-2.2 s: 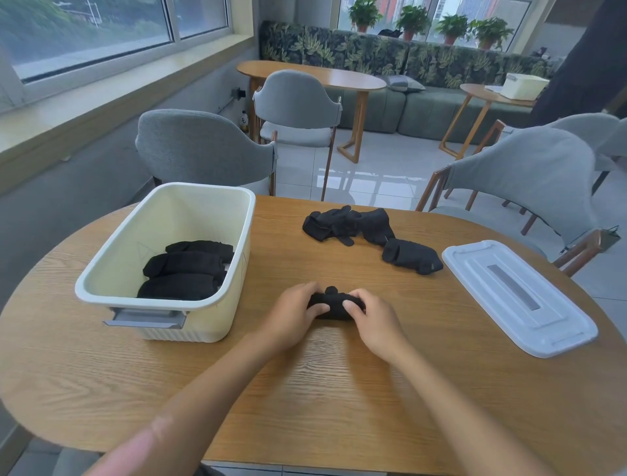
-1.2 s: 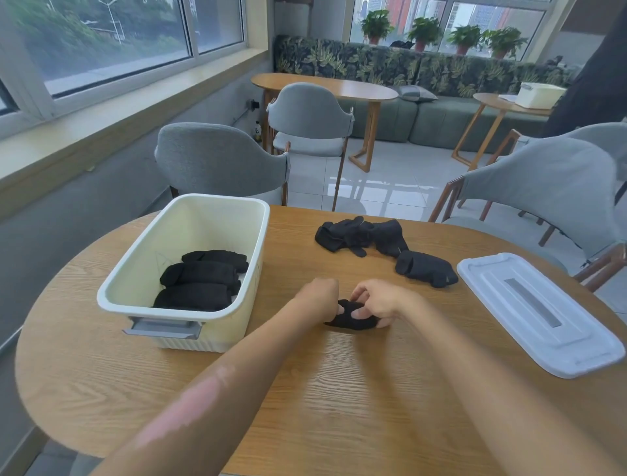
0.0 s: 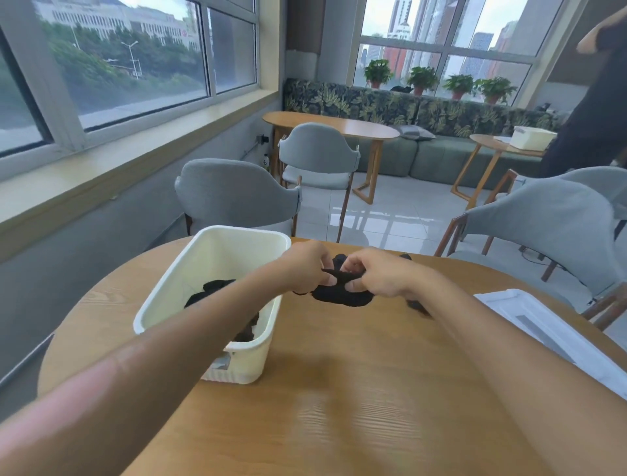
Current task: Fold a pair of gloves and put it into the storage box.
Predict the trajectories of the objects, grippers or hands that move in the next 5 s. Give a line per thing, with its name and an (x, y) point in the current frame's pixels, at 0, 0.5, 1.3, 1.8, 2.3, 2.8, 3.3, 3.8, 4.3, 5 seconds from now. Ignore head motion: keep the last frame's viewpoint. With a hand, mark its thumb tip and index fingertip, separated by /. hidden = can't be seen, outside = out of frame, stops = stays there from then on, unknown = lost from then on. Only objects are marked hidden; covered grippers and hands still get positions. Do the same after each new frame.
rolled pair of black gloves: (341, 289) (256, 251) (235, 282) (233, 282) (239, 284) stops
black knit glove: (345, 268) (345, 268) (345, 268) (345, 268) (345, 268) (345, 268) (345, 268) (345, 268) (341, 267) (355, 254)
left hand: (336, 277)/(331, 273) (257, 235)/(258, 238) (228, 276)/(230, 270) (224, 272)/(229, 263) (234, 252)/(231, 251) (309, 238)/(299, 237) (341, 320)/(332, 301) (319, 336)/(311, 311) stops
right hand: (345, 286)/(338, 277) (272, 251)/(266, 245) (251, 278)/(254, 280) (253, 273)/(248, 267) (261, 248)/(258, 248) (340, 227)/(339, 233) (364, 308)/(363, 306) (357, 303)/(353, 287) (337, 282)/(334, 272) (370, 254)/(360, 244)

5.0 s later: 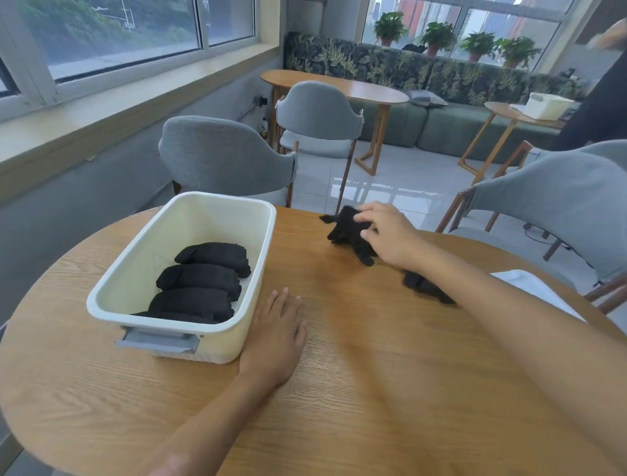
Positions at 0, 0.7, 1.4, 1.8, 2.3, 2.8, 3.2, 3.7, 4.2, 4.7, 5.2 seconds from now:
black knit glove: (349, 228) (347, 317) (343, 332) (343, 332) (343, 332) (343, 332) (346, 339) (347, 336) (346, 336) stops
black knit glove: (393, 246) (393, 246) (382, 267) (375, 273) (396, 256) (349, 318) (348, 320) (349, 324) stops
left hand: (303, 315)/(297, 287) (302, 315)/(296, 290) (301, 315)/(295, 291) (301, 315)/(296, 289) (313, 322)/(301, 299) (329, 345)/(315, 314) (338, 359)/(338, 336) (337, 361)/(341, 352) (338, 363)/(340, 341) (339, 363)/(328, 335) (331, 359)/(326, 331)
right hand: (365, 228)/(353, 217) (345, 332)/(342, 303) (400, 264)/(394, 257) (378, 273)/(391, 270) (395, 245)/(399, 240) (358, 360)/(344, 340) (371, 342)/(361, 331) (374, 360)/(360, 347) (374, 355)/(359, 342) (365, 361)/(355, 344) (360, 365)/(353, 346)

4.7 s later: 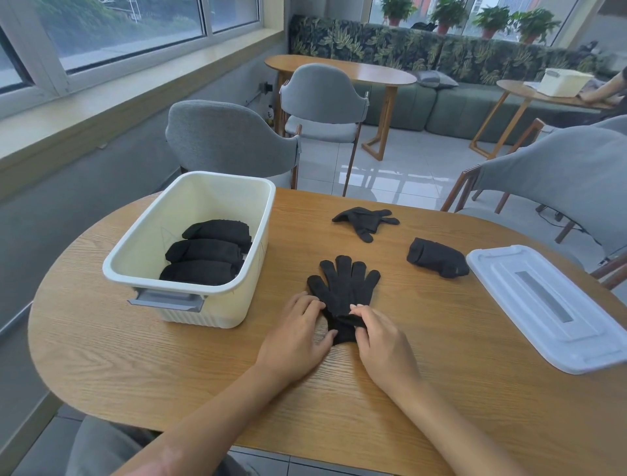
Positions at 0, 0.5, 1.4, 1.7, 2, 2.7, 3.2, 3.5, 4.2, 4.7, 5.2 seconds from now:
black knit glove: (343, 308) (342, 305) (345, 303) (344, 303) (344, 300) (342, 298) (345, 299) (343, 303) (341, 296) (340, 295) (339, 304)
left hand: (336, 329)/(326, 304) (328, 325)/(325, 300) (324, 324)/(342, 314) (335, 321)/(339, 317) (339, 308)/(333, 294) (333, 327)/(336, 299) (334, 316)/(335, 300) (331, 313)/(330, 310) (332, 297)/(331, 291) (328, 312)/(331, 282) (330, 315)/(327, 297)
right hand: (361, 328)/(352, 313) (357, 331)/(350, 315) (364, 344)/(348, 312) (351, 329)/(351, 316) (354, 314)/(355, 307) (357, 336)/(353, 311) (354, 323)/(355, 308) (349, 320)/(352, 316) (350, 295)/(354, 290) (360, 324)/(348, 295) (350, 317)/(348, 301)

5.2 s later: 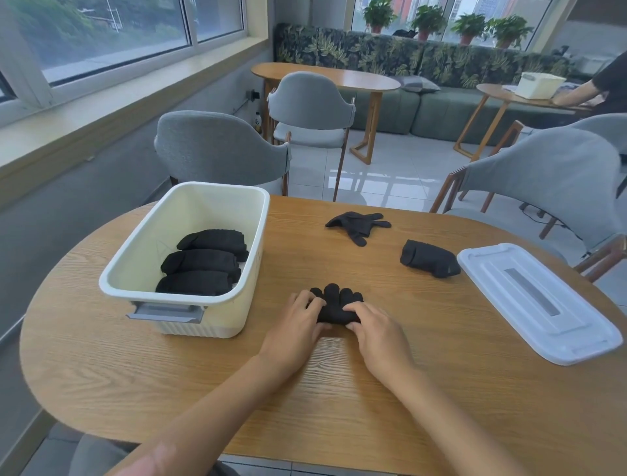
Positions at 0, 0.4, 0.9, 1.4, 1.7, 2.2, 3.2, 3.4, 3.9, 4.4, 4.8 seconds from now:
black knit glove: (336, 308) (337, 304) (336, 300) (333, 301) (333, 302) (323, 266) (181, 285) stops
black knit glove: (336, 306) (337, 302) (336, 298) (333, 299) (333, 300) (323, 264) (180, 283) (182, 288) stops
left hand: (328, 320)/(324, 302) (326, 302)/(319, 301) (327, 297)/(325, 279) (328, 296)/(328, 283) (328, 299)/(327, 288) (321, 260)/(321, 252) (177, 289)/(187, 279) (178, 295)/(191, 286) (178, 291)/(172, 287) (205, 252)/(188, 253) (290, 232)/(271, 226)
right hand: (348, 321)/(345, 305) (345, 300)/(344, 293) (341, 294)/(346, 283) (343, 298)/(334, 285) (348, 294)/(333, 284) (336, 259)/(325, 249) (205, 284)/(208, 279) (211, 286)/(210, 292) (214, 284)/(211, 287) (221, 236)/(212, 240) (312, 225)/(308, 227)

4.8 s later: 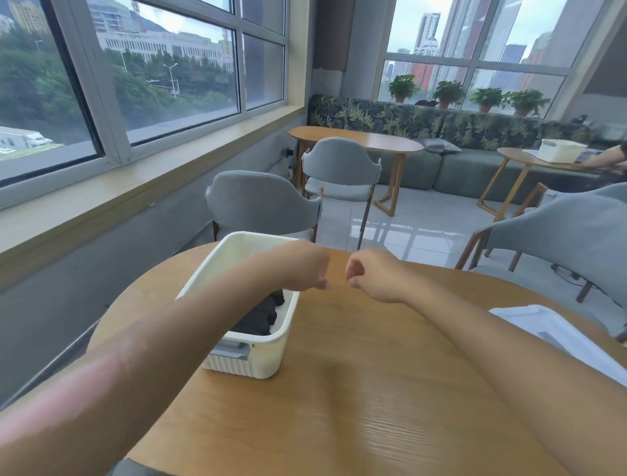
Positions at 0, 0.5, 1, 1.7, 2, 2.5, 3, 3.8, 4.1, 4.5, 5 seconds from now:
black knit glove: (386, 276) (386, 276) (386, 276) (390, 274) (389, 273) (377, 260) (384, 345) (372, 359) stops
black knit glove: (460, 314) (460, 314) (460, 314) (460, 314) (460, 314) (460, 314) (460, 314) (460, 314) (453, 315) (450, 321) (424, 335)
left hand: (332, 283)/(315, 276) (366, 346)/(360, 330) (345, 346)/(339, 322) stops
right hand: (350, 277)/(347, 279) (405, 347)/(400, 346) (396, 336)/(393, 321) (371, 288)/(364, 282) (378, 274)/(374, 273) (408, 238)/(408, 231) (371, 347)/(378, 356) (405, 318)/(403, 305) (461, 304)/(458, 295) (450, 311)/(456, 310) (432, 367)/(433, 356)

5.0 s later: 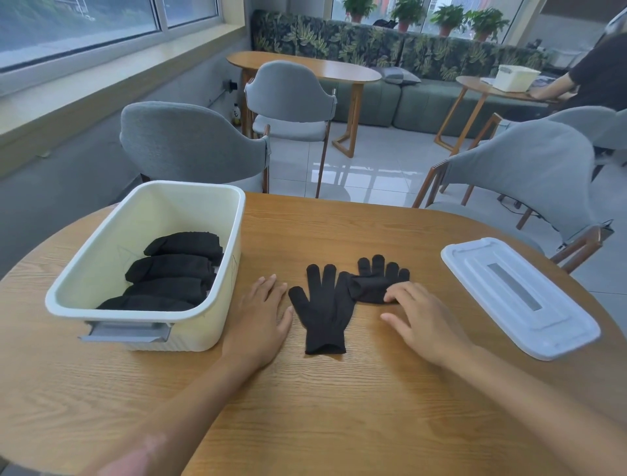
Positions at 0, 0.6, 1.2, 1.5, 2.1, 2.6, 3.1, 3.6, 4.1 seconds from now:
black knit glove: (377, 282) (372, 293) (367, 298) (381, 267) (322, 299) (323, 300) stops
left hand: (289, 302)/(284, 278) (323, 334)/(329, 310) (317, 343)/(323, 318) (316, 344)/(318, 325) (317, 345)/(306, 319) (318, 343)/(306, 313) (317, 347)/(307, 323) (326, 352)/(304, 315) (318, 352)/(320, 334)
right hand: (385, 313)/(387, 301) (369, 287)/(361, 269) (369, 287)/(367, 284) (383, 242)/(381, 235) (332, 339)/(327, 332) (330, 340)/(328, 327) (331, 340)/(328, 331) (346, 329)/(335, 319) (338, 334)/(328, 316)

